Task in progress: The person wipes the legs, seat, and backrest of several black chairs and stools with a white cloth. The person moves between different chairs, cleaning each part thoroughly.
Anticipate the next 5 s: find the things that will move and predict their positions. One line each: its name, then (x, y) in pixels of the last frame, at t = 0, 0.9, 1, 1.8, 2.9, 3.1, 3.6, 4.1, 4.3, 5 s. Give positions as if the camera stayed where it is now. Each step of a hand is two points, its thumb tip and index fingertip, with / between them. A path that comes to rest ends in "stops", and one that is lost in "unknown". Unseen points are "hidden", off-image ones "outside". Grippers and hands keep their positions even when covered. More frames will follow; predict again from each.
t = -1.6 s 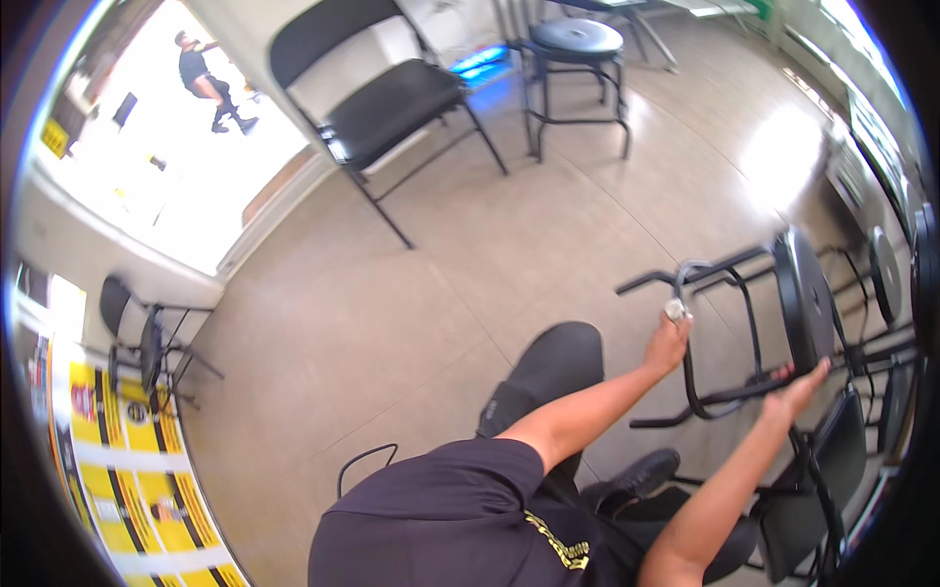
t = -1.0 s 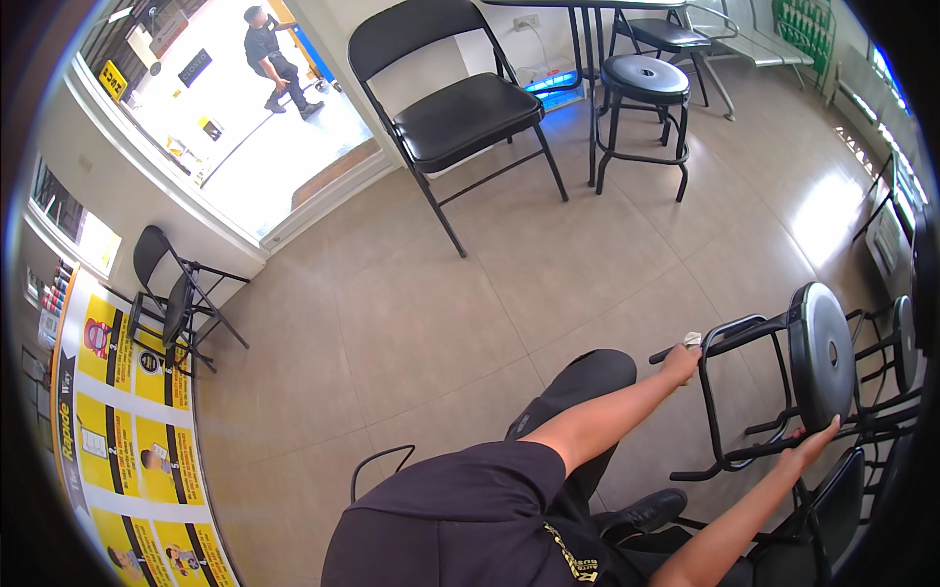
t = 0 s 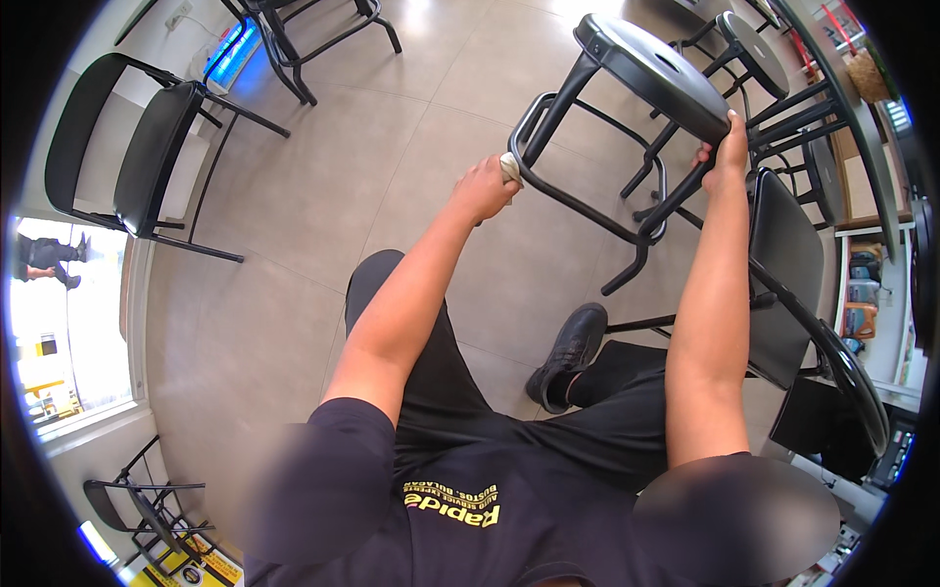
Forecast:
black round stool: (643, 97) (640, 94) (639, 99) (652, 84) (649, 90) (651, 91) (647, 116) (644, 126) stops
white cloth: (510, 167) (501, 177) (502, 178) (511, 167) (512, 195) (500, 190) (534, 176) (492, 170) (501, 165) (544, 144)
left hand: (513, 185)/(501, 165) (515, 191)/(498, 173) (516, 192)/(499, 179) (520, 185)/(502, 169) (530, 187)/(535, 192) (519, 193)/(520, 202) (523, 160)/(511, 164) (475, 139)/(497, 145) (478, 135)/(487, 136) (548, 160)/(536, 145)
right hand: (732, 110)/(710, 124) (731, 111)/(709, 126) (730, 111)/(709, 126) (573, 48)/(566, 63) (579, 57)/(569, 73) (582, 60)/(572, 82) (575, 90)/(573, 122) (580, 118)/(588, 150) stops

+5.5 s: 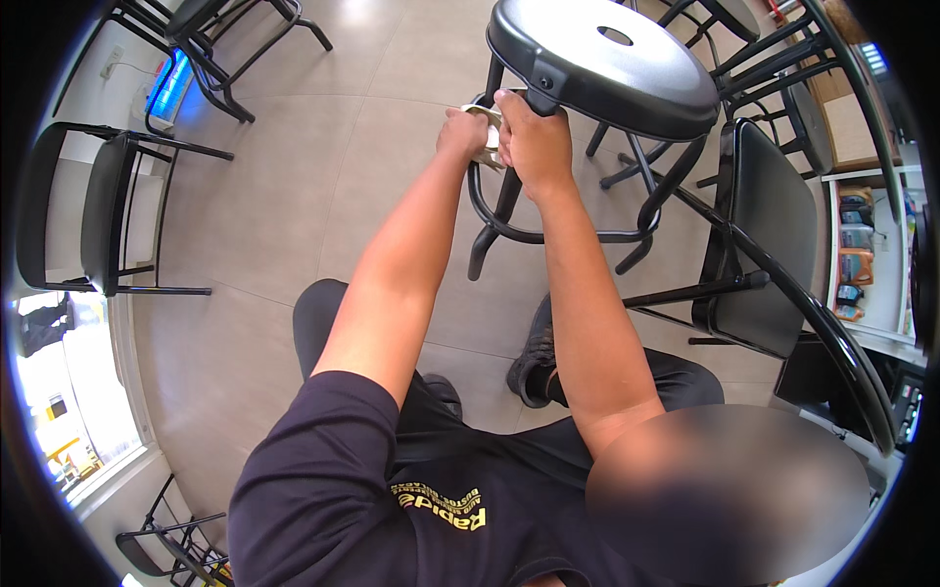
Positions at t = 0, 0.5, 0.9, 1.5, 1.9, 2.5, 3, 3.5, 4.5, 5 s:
black round stool: (596, 94) (590, 82) (588, 52) (589, 36) (591, 49) (592, 33) (600, 36) (605, 28) (603, 36) (611, 49)
white cloth: (486, 135) (463, 189) (523, 145) (589, 84) (561, 82) (525, 134) (540, 63) (532, 152) (524, 161) (515, 129)
left hand: (476, 118)/(453, 123) (470, 190)/(459, 202) (508, 140)/(515, 131) (499, 128)/(484, 96) (567, 54)/outside (582, 29)/outside (582, 26)/outside (577, 18)/outside (584, 31)/outside (578, 44)/(567, 10)
right hand: (497, 93)/(503, 125) (490, 81)/(500, 112) (491, 41)/(494, 69) (575, 58)/(571, 57) (527, 77)/(534, 56) (519, 148)/(534, 127) (523, 42)/(556, 45) (516, 152)/(546, 128) (518, 163)/(518, 142) (495, 135)/(525, 129)

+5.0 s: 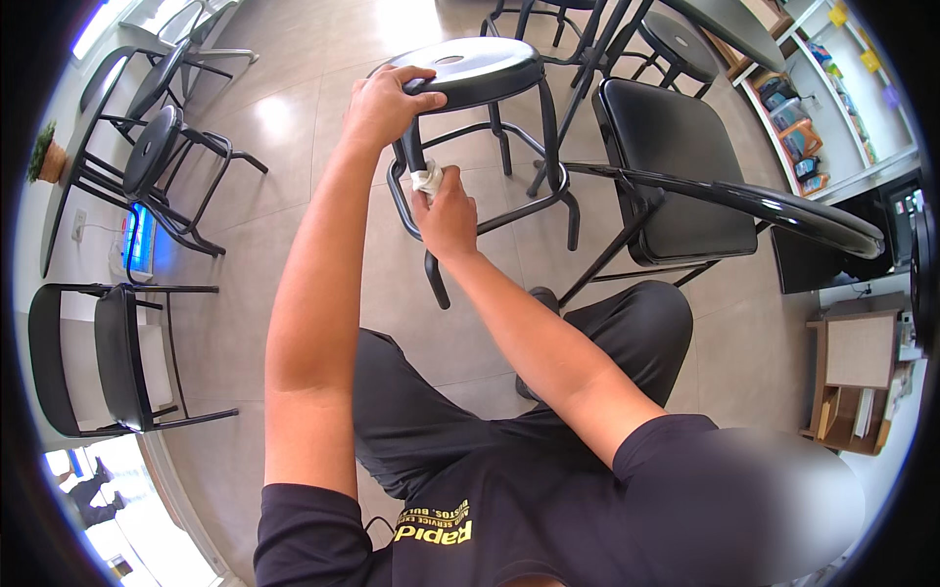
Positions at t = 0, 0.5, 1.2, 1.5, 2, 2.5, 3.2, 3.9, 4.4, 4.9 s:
black round stool: (467, 88) (462, 119) (449, 124) (447, 100) (465, 78) (472, 73) (470, 55) stops
white cloth: (427, 182) (558, 107) (541, 79) (538, 59) (553, 43) (552, 31) (286, 54) (241, 142) (180, 200) (161, 244)
left hand: (439, 99)/(424, 76) (446, 124)/(379, 108) (376, 109)/(366, 102) (385, 83)/(365, 73) (412, 58)/(391, 51) (435, 53)/(418, 53) (250, 272)/(259, 271) (152, 305)/(156, 306) (118, 257)/(118, 258) (121, 334)/(118, 331)
right hand: (414, 193)/(434, 178) (552, 105)/(577, 94) (524, 76)/(527, 82) (517, 58)/(524, 59) (532, 43)/(538, 44) (548, 37)/(579, 34) (296, 35)/(288, 39) (238, 128)/(239, 132) (178, 189)/(180, 190) (152, 246)/(160, 238)

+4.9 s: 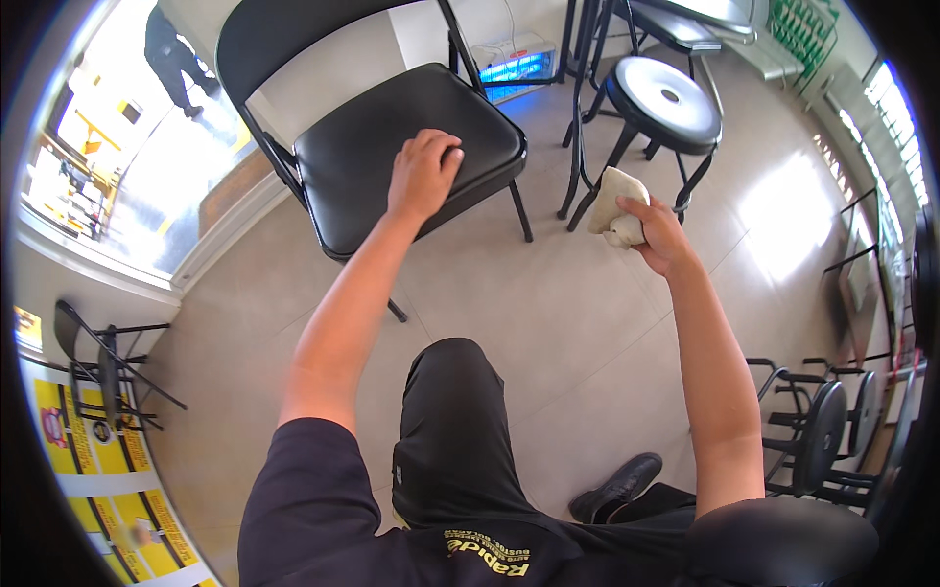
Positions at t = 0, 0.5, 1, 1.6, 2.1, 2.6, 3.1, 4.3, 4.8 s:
white cloth: (620, 207) (582, 147) (529, 95) (509, 95) (496, 95) (488, 106) (503, 166) (521, 198) (527, 194)
left hand: (456, 153)/(455, 143) (469, 151)/(465, 147) (466, 147)/(463, 144) (473, 152)/(469, 146) (463, 150)/(459, 149) (460, 148)/(458, 146) (448, 145)/(446, 144) (454, 145)/(455, 141) (442, 268)/(439, 256)
right hand: (620, 200)/(617, 192) (581, 142)/(588, 134) (523, 83)/(540, 82) (444, 23)/(450, 3) (506, 118)/(501, 112) (490, 119)/(496, 106) (493, 182)/(504, 179) (507, 200)/(528, 197) (493, 200)/(509, 184)

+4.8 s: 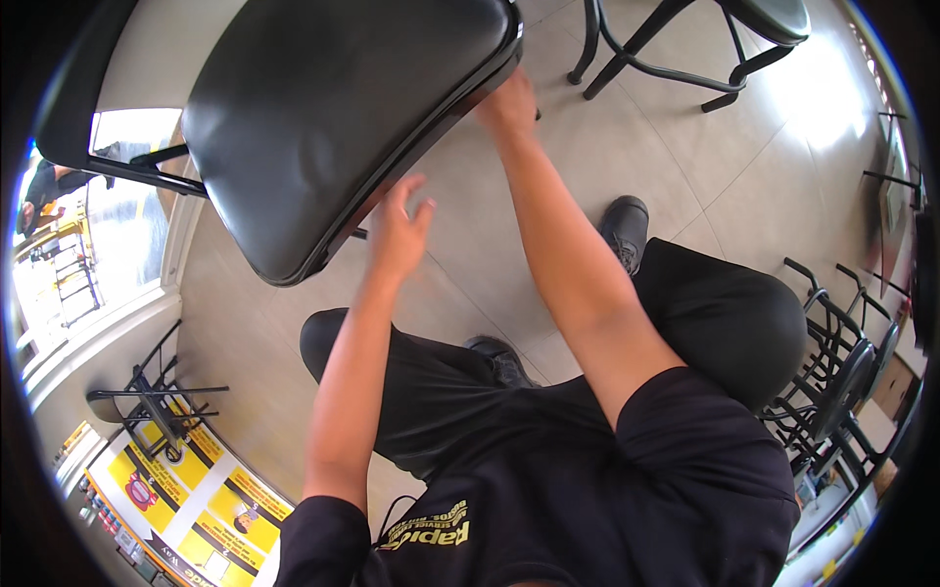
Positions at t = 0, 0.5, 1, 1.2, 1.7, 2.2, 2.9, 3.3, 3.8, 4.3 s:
white cloth: (528, 67) (544, 69) (569, 75) (611, 82) (663, 103) (545, 132) (544, 112) (452, 230) (437, 230) (451, 230)
black folding chair: (345, 117) (373, 99) (335, 100) (360, 107) (367, 142) (400, 142) (387, 145) (408, 156) (384, 159) (385, 104)
left hand: (426, 199)/(418, 180) (386, 154)/(361, 132) (347, 187)/(365, 157) (401, 202)/(397, 177) (465, 232)/(450, 219) (441, 227)/(454, 230) (411, 230)/(421, 225) (417, 226)/(411, 200) (448, 216)/(443, 207) (430, 212)/(414, 198)
right hand: (478, 77)/(498, 51) (435, 154)/(430, 135) (589, 33)/(544, 23) (628, 36)/(578, 22) (693, 48)/(631, 33) (527, 137)/(548, 122) (539, 135)/(554, 111) (440, 268)/(441, 224) (442, 263)/(438, 228) (476, 169)/(460, 174)

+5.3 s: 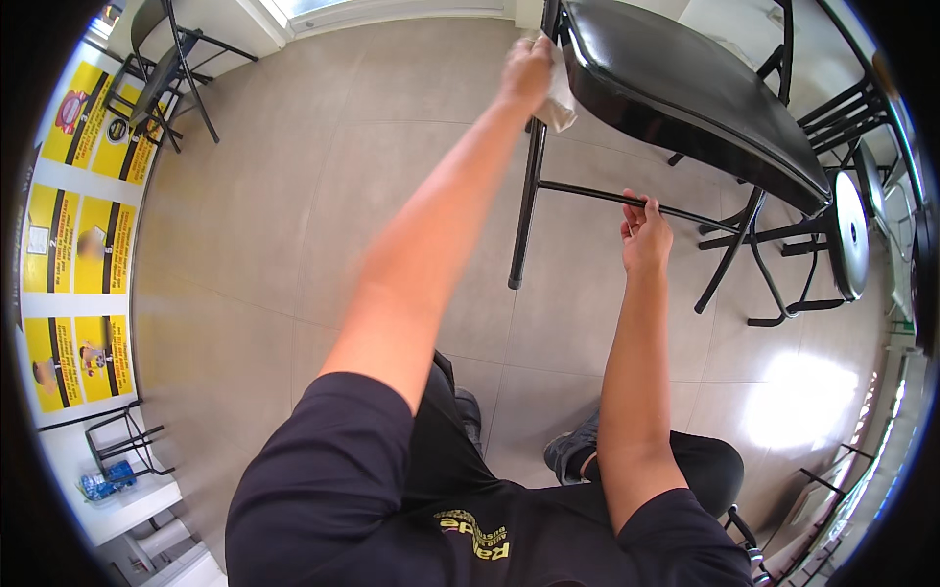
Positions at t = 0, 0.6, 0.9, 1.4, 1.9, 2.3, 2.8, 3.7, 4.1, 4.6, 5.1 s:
white cloth: (555, 91) (544, 262) (529, 285) (523, 259) (509, 252) (457, 328) (630, 197) (703, 285) (680, 310) (747, 248) (734, 245)
black folding chair: (687, 97) (685, 149) (671, 163) (671, 132) (670, 116) (658, 113) (666, 105) (647, 99) (629, 134) (588, 178) (592, 183)
left hand: (542, 40)/(527, 39) (541, 256)/(527, 251) (536, 268)/(519, 267) (526, 231)/(510, 226) (528, 189)/(509, 190) (495, 316)/(483, 306) (658, 149)/(637, 149) (619, 208)/(581, 198) (604, 231)/(568, 219) (539, 244)/(530, 205) (531, 254)/(526, 218)
right hand: (653, 199)/(642, 196) (654, 215)/(642, 213) (647, 217)/(633, 216) (644, 197)/(631, 198) (640, 194)/(629, 193) (628, 192)/(617, 194) (627, 190)/(613, 186) (680, 287)/(699, 291) (666, 319)/(669, 318) (766, 249)/(766, 230) (724, 243)/(736, 231)

